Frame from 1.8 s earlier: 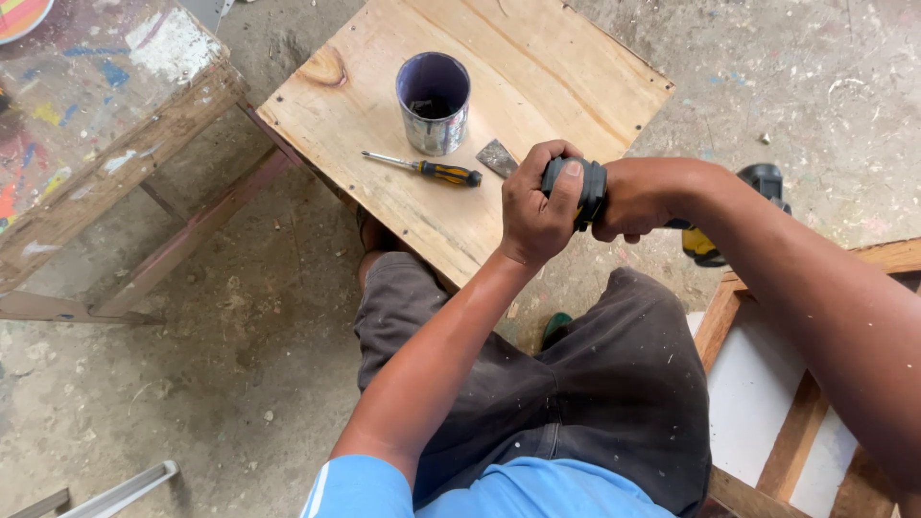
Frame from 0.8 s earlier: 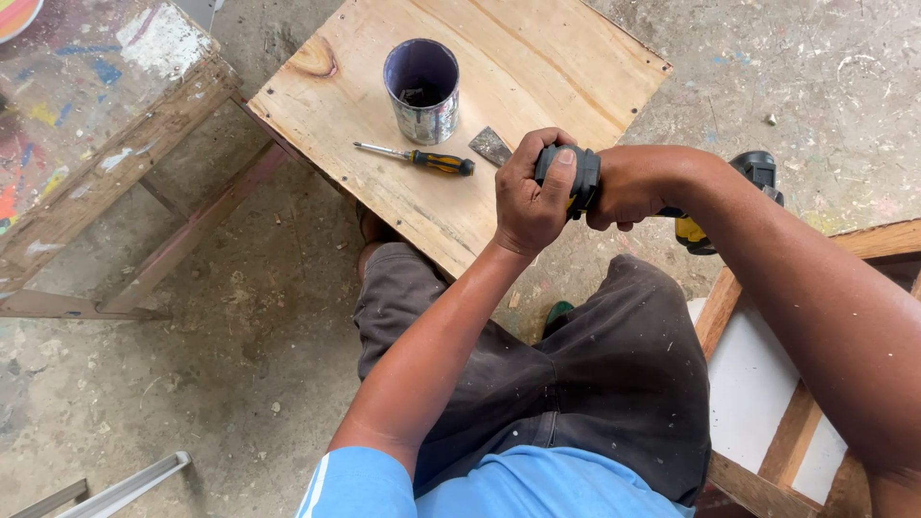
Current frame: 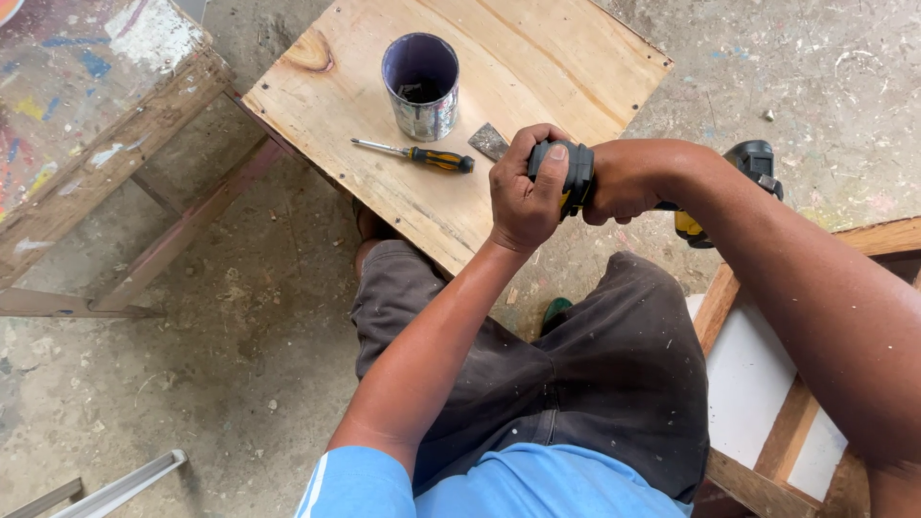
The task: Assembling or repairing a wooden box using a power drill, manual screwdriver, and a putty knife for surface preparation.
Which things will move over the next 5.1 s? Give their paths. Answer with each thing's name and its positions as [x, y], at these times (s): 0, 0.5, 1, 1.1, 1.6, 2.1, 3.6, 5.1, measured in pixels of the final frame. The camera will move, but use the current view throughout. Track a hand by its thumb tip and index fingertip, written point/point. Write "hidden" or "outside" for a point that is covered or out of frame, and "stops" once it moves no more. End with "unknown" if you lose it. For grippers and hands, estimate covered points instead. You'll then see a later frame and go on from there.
yellow and black cordless drill with silver collar: [577, 177] [577, 176] [572, 175] [573, 174] [582, 177] [593, 178] [709, 97] [527, 254]
left hand: [554, 143]/[565, 139] [553, 142]/[563, 139] [546, 142]/[557, 137] [546, 143]/[557, 137] [561, 148]/[569, 143] [574, 147]/[581, 142] [459, 211]/[461, 206] [444, 232]/[438, 264]
right hand: [594, 217]/[596, 211] [595, 218]/[596, 211] [596, 216]/[592, 208] [599, 217]/[596, 210] [594, 219]/[605, 210] [593, 223]/[606, 221] [670, 140]/[680, 107] [538, 299]/[508, 265]

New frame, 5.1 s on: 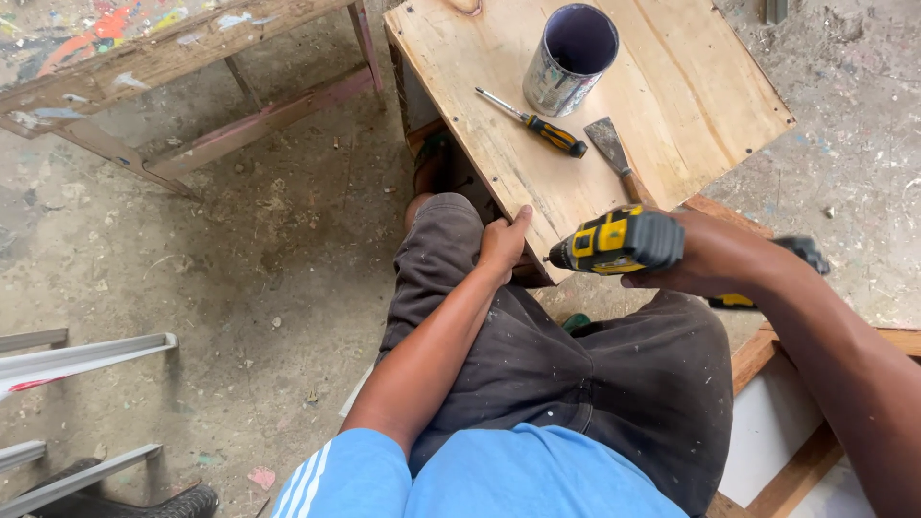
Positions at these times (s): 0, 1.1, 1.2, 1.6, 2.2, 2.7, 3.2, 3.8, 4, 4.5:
yellow and black cordless drill with silver collar: [633, 242] [619, 230] [616, 231] [611, 229] [623, 213] [625, 197] [623, 234] [629, 220] [626, 224] [746, 158]
right hand: [630, 287]/[606, 247] [620, 270]/[594, 216] [637, 266]/[584, 217] [635, 264]/[619, 241] [635, 254]/[627, 247] [634, 247]/[625, 241] [637, 275]/[626, 254] [634, 267]/[625, 256] [638, 270]/[617, 251] [733, 216]/[720, 175]

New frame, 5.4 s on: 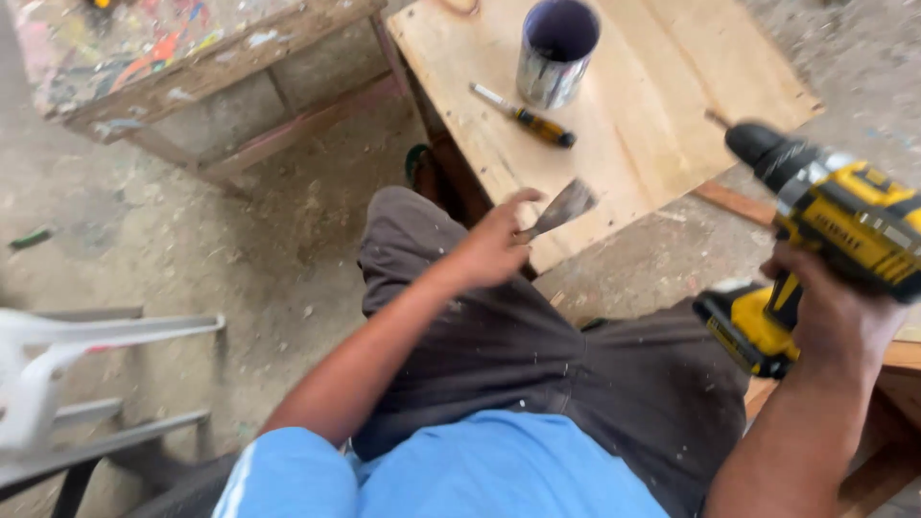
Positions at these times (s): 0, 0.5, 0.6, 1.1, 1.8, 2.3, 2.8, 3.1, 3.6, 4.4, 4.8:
yellow and black cordless drill with silver collar: [835, 237] [763, 205] [765, 200] [701, 205] [609, 215] [607, 212] [595, 213] [601, 206] [604, 204] [677, 189] [727, 116]
putty knife with wooden handle: [535, 229] [458, 232] [449, 228] [443, 222] [448, 230] [443, 231] [451, 239] [459, 242] [468, 248] [463, 245] [504, 258]
left hand: [522, 249]/[546, 202] [477, 255]/[467, 272] [476, 253]/[465, 272] [486, 264]/[478, 275] [508, 269]/[507, 257] [508, 267]/[507, 270] [504, 268]/[508, 258] [508, 268]/[508, 261] [508, 267]/[507, 253] [513, 239]/[527, 235] [539, 240]/[534, 239]
right hand: [775, 243]/[795, 243] [705, 225]/[723, 216] [709, 225]/[722, 219] [670, 237]/[672, 179] [622, 257]/[596, 228] [624, 251]/[602, 225] [616, 249]/[593, 227] [622, 245]/[601, 227] [620, 244]/[598, 231] [670, 237]/[655, 206] [715, 157]/[734, 98]

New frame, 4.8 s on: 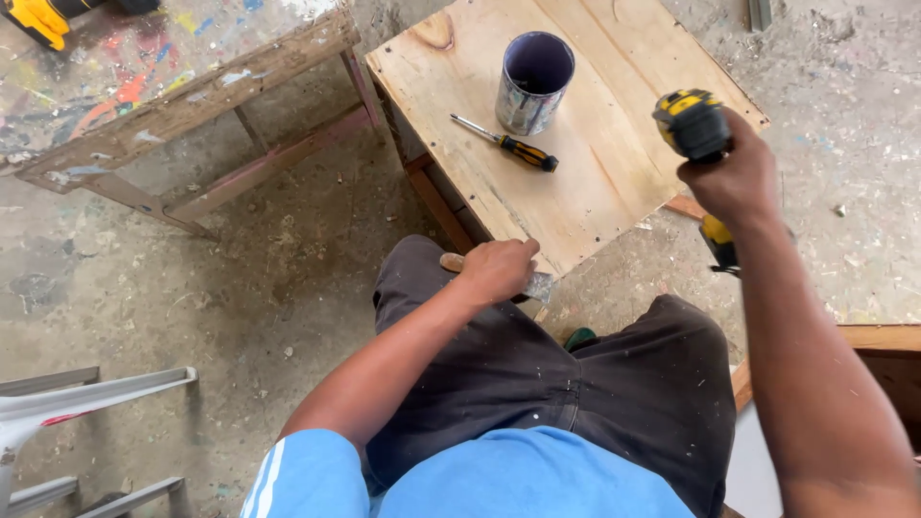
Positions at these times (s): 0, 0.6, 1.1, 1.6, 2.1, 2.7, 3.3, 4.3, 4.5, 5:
yellow and black cordless drill with silver collar: [696, 137] [643, 126] [662, 137] stops
putty knife with wooden handle: [527, 283] [561, 187] [506, 182] [590, 237] [566, 306] [569, 308] [542, 284] [553, 284] [550, 285] [534, 285]
left hand: [532, 261]/[525, 259] [555, 168]/[550, 176] [495, 161]/[500, 160] [466, 199]/[458, 208] [510, 210]/[511, 228] stops
right hand: [689, 174]/[699, 120] [642, 157]/[660, 107] [634, 169]/[639, 153] [577, 221]/[577, 231] [539, 274]/[546, 287] [536, 276]/[543, 297] [545, 277]/[547, 269] [553, 287]/[564, 277] [560, 289]/[559, 273] [555, 300]/[555, 287]

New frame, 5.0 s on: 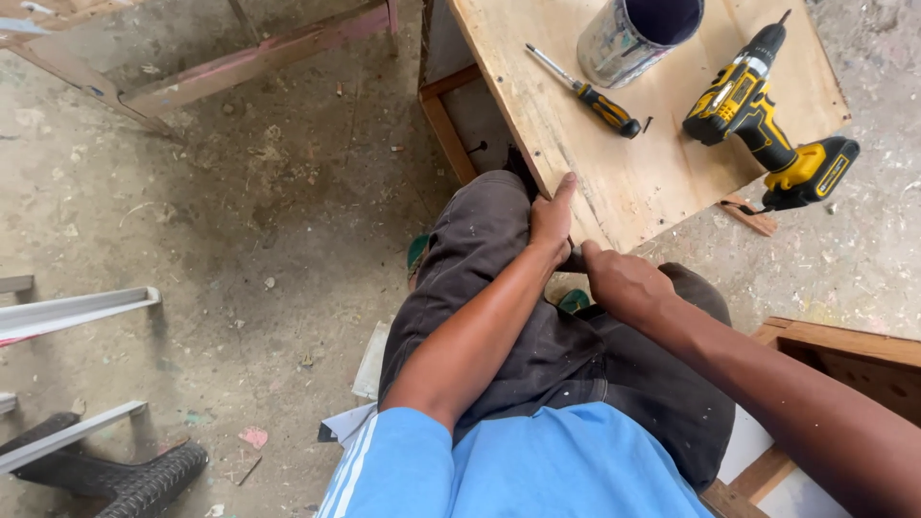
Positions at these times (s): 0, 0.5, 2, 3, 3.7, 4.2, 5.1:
putty knife with wooden handle: [578, 256] [611, 292] [623, 291] [692, 290] [600, 245] [606, 293] [616, 277]
left hand: [569, 175]/[559, 193] [577, 169]/[559, 185] [569, 180]/[556, 196] [592, 237]/[540, 201] [562, 181]/[548, 194] [576, 178]/[561, 191] [570, 179]/[556, 192]
right hand: [601, 275]/[600, 261] [600, 253]/[597, 264] [591, 248]/[590, 263] [697, 235]/[678, 236] [597, 255]/[610, 258] [590, 255]/[591, 267] [600, 257]/[603, 271]

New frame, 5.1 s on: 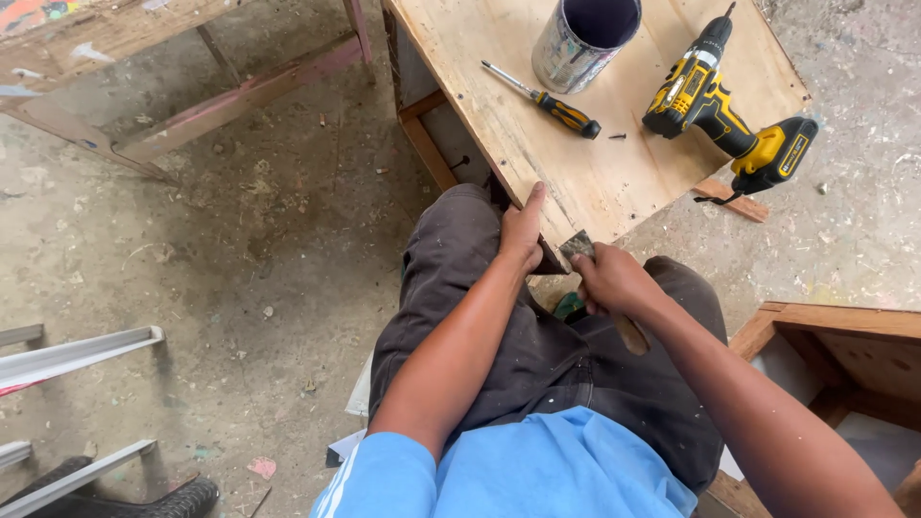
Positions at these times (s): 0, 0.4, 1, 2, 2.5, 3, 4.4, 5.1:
yellow and black cordless drill with silver collar: [708, 105] [708, 105] [708, 105] [695, 99] [825, 146] [711, 291] [665, 368] [643, 359]
putty knife with wooden handle: [593, 276] [658, 222] [638, 193] [622, 49] stops
small dark screw: [617, 137] [617, 137] [617, 137] [619, 116] [596, 150] [570, 189] [583, 222] [546, 251]
left hand: [538, 185]/[529, 199] [561, 242]/[496, 193] [550, 248]/[527, 240] [614, 148]/[611, 148] [627, 146]/[628, 136] [560, 179]/[570, 172] [581, 214]/[583, 215] [550, 253]/[558, 254]
right hand: [573, 258]/[579, 272] [662, 176]/[648, 181] [636, 181]/[640, 161] [684, 140]/[715, 72] [773, 162]/[799, 159] [674, 306]/[671, 297] [650, 370]/[664, 309] [642, 376]/[630, 308]

